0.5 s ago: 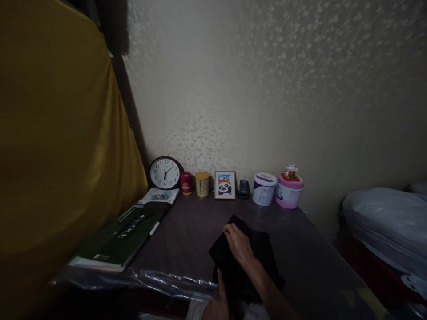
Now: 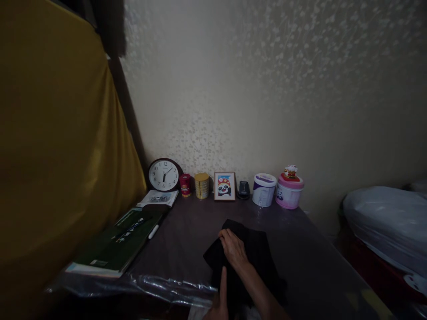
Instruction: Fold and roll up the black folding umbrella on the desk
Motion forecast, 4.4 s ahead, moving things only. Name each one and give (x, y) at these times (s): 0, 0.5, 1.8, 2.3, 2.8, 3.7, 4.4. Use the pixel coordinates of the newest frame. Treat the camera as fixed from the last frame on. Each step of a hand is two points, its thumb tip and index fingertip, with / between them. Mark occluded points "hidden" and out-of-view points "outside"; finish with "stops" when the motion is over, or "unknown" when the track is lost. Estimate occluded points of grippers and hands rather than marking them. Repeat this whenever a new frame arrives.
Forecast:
left hand: (231, 316)/(221, 273) (227, 309)/(226, 270) (227, 307)/(221, 269) (228, 312)/(220, 270) (226, 298)/(218, 264) (227, 300)/(216, 267) (226, 306)/(228, 265)
right hand: (223, 237)/(219, 239) (230, 255)/(223, 253) (231, 231)/(228, 228) (267, 253)/(266, 252) unknown

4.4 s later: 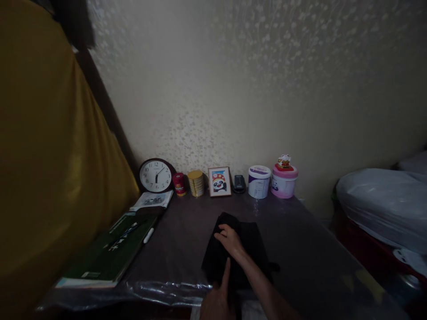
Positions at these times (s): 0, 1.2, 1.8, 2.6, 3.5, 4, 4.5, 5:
left hand: (226, 302)/(226, 261) (224, 300)/(218, 262) (227, 305)/(219, 275) (227, 298)/(214, 266) (225, 295)/(213, 264) (225, 296)/(214, 267) (226, 299)/(215, 262) (221, 293)/(222, 263)
right hand: (217, 234)/(216, 227) (221, 226)/(219, 217) (204, 266)/(199, 277) (264, 240)/(262, 239) (251, 237)/(246, 231) (218, 232)/(220, 226) unknown

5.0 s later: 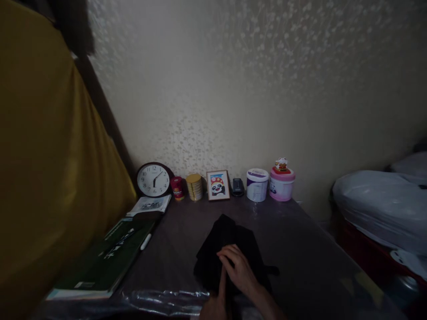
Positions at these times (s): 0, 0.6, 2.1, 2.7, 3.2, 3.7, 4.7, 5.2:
black folding umbrella: (228, 252) (226, 256) (229, 257) (228, 258) (225, 257) (222, 259) (222, 258) (223, 254)
left hand: (221, 301)/(221, 269) (221, 298)/(218, 268) (225, 301)/(214, 269) (225, 301)/(214, 268) (222, 302)/(212, 269) (222, 300)/(208, 271) (219, 303)/(215, 269) (221, 304)/(212, 272)
right hand: (222, 255)/(216, 254) (223, 225)/(220, 219) (258, 245)/(255, 247) (249, 238)/(244, 236) (220, 231)/(220, 225) (213, 235)/(215, 228) (219, 233)/(214, 228) (210, 258)/(204, 257)

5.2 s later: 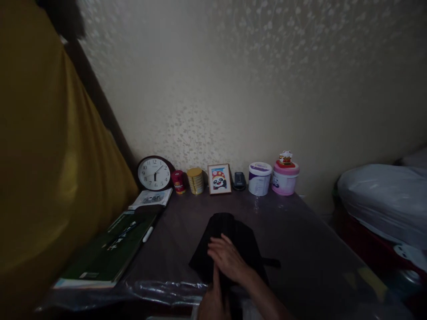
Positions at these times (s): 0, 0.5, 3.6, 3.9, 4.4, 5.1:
black folding umbrella: (225, 248) (220, 250) (230, 252) (234, 254) (233, 254) (230, 255)
left hand: (223, 296)/(214, 264) (221, 285)/(210, 257) (220, 285)/(210, 269) (224, 291)/(210, 270) (224, 292)/(209, 269) (224, 295)/(210, 267)
right hand: (212, 251)/(206, 251) (230, 248)/(224, 240) (244, 283)/(236, 286) (253, 282)/(253, 292) (250, 241)/(251, 241) (210, 232)/(215, 221)

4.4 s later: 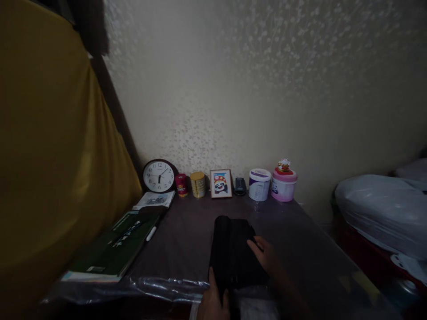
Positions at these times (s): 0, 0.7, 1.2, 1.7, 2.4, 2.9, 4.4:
left hand: (223, 290)/(209, 269) (223, 292)/(210, 266) (222, 291)/(210, 261) (222, 293)/(215, 262) (220, 295)/(210, 267) (221, 291)/(210, 266) (220, 292)/(205, 267)
right hand: (249, 241)/(249, 241) (211, 232)/(216, 222) (209, 236)/(213, 225) (213, 249)/(208, 249) (208, 242)/(206, 245) (256, 239)/(254, 237) (210, 230)/(213, 223)

